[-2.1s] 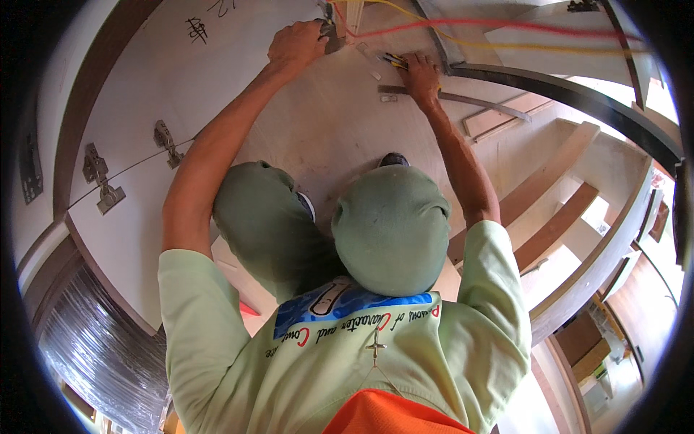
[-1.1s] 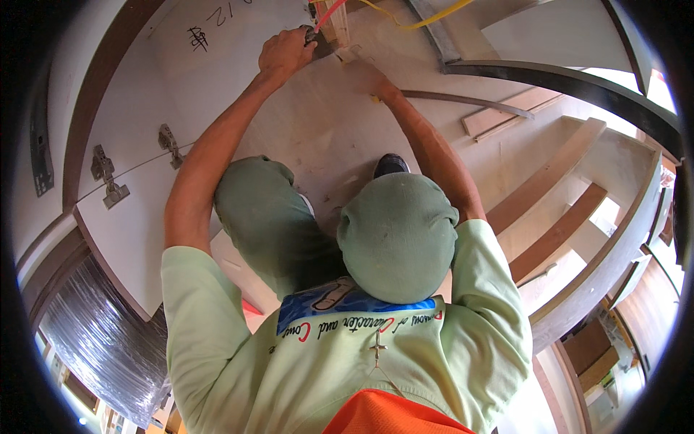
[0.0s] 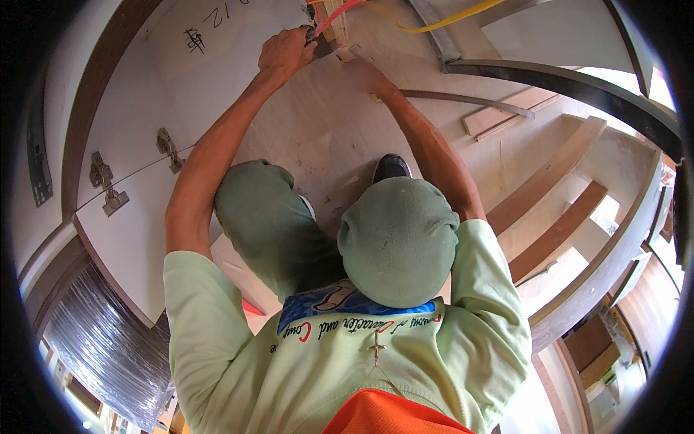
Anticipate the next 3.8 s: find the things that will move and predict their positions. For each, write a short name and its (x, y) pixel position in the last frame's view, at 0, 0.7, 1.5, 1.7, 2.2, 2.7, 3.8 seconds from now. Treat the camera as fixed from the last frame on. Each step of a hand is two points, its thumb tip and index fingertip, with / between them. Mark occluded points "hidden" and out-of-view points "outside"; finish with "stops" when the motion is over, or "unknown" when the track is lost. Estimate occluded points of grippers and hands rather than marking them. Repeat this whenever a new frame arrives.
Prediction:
yellow and black utility knife: (361, 80) (362, 83) (357, 73) (357, 71) (358, 70) (366, 64) (359, 75)
right hand: (347, 78)/(350, 75) (345, 79)/(349, 78) (347, 76)/(346, 70) (348, 73)/(349, 69) (355, 76)/(352, 69) (344, 62)/(355, 64) (346, 76)/(348, 75)

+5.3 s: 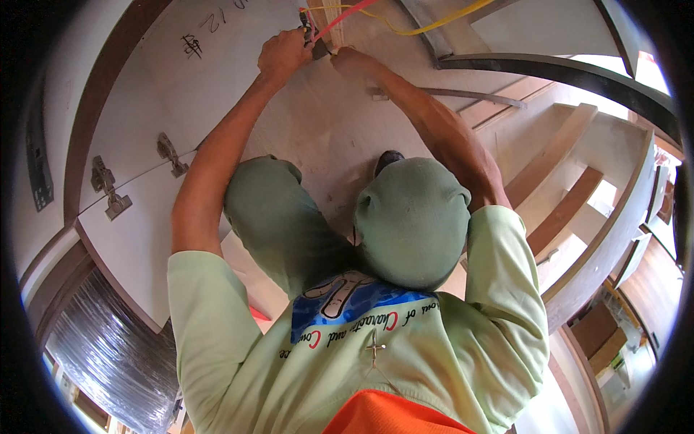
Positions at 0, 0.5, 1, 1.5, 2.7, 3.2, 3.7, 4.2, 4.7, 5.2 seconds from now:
yellow and black utility knife: (351, 67) (365, 69) (373, 47) (371, 37) (368, 34) (366, 35) (361, 31) (363, 32) (374, 56) (367, 39)
right hand: (342, 71)/(341, 66) (342, 67)/(355, 71) (371, 56)/(369, 42) (364, 43)/(360, 31) (367, 41)/(358, 30) (366, 40)/(357, 30) (363, 40)/(349, 32) (359, 41)/(347, 31) (360, 64)/(351, 46) (359, 42)/(356, 34)

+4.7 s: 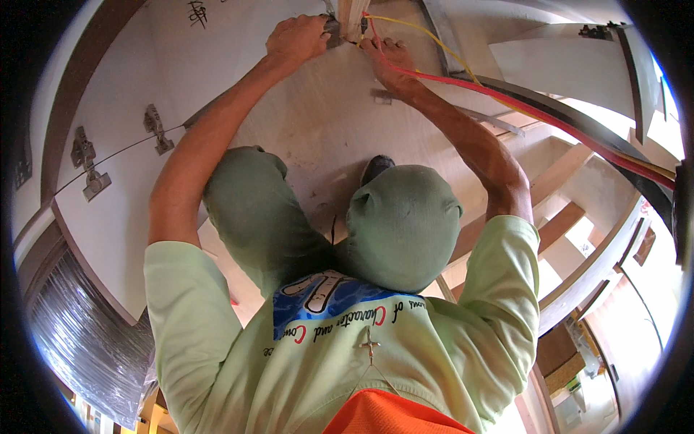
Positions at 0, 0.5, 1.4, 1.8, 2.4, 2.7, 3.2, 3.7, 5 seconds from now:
yellow and black utility knife: (388, 59) (384, 38) (381, 32) (382, 39) (385, 38) (383, 36) (387, 37) (380, 39) (384, 43)
right hand: (372, 63)/(367, 43) (376, 40)/(374, 31) (369, 43)/(365, 26) (360, 53)/(359, 38) (366, 51)/(365, 38) (368, 50)/(366, 37) (363, 48)/(362, 36) (364, 51)/(362, 40) (368, 49)/(368, 37)

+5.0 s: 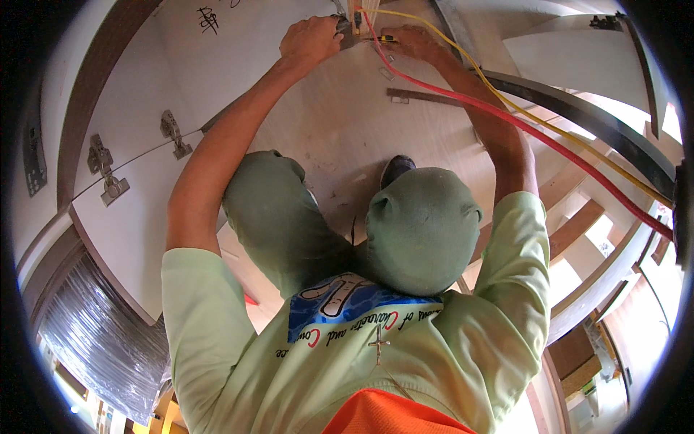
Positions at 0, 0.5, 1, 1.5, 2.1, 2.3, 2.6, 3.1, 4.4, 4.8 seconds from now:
yellow and black utility knife: (399, 40) (395, 29) (394, 31) (397, 31) (395, 39) (399, 30) (412, 52) (396, 35) (398, 34) (395, 42)
right hand: (384, 47)/(383, 35) (383, 43)/(383, 33) (381, 46)/(382, 37) (380, 47)/(383, 41) (382, 49)/(385, 44) (382, 49)/(387, 45) (388, 57)/(394, 55) (383, 43)/(382, 36) (383, 56)/(388, 52) (380, 57)/(385, 53)

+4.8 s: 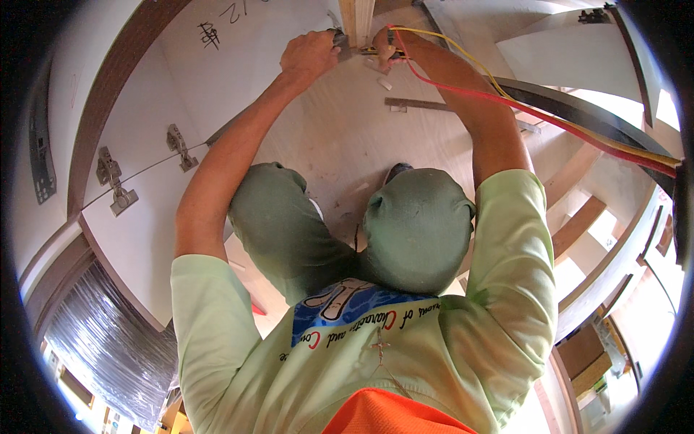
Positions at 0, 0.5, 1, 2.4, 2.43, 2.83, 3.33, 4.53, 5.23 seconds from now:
yellow and black utility knife: (390, 53) (392, 65) (395, 48) (389, 61) (389, 63) (402, 62) (410, 67) stops
right hand: (377, 69)/(381, 65) (379, 76)/(385, 72) (375, 67)/(382, 54) (384, 74)/(384, 71) (384, 75)/(385, 71) (383, 70)/(394, 60) (335, 71)/(356, 50) (339, 63)/(357, 53) (341, 60)/(356, 53)

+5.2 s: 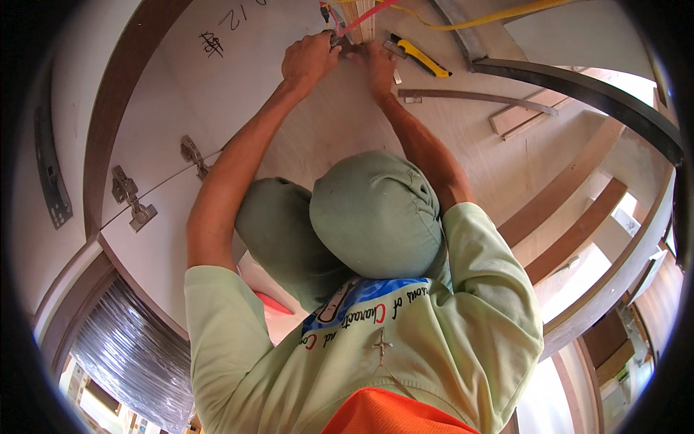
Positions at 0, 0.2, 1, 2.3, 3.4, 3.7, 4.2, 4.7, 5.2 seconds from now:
yellow and black utility knife: (420, 56) (420, 56) (420, 56) (420, 56) (392, 87) (394, 97) (387, 97) (390, 82) (392, 76)
right hand: (349, 55)/(364, 47) (354, 59)/(364, 50) (367, 50)/(373, 46) (360, 46)/(371, 42) (377, 87)/(390, 71) (378, 94)/(391, 78) (373, 95)/(382, 79) (377, 83)/(382, 69) (381, 73)/(380, 63)

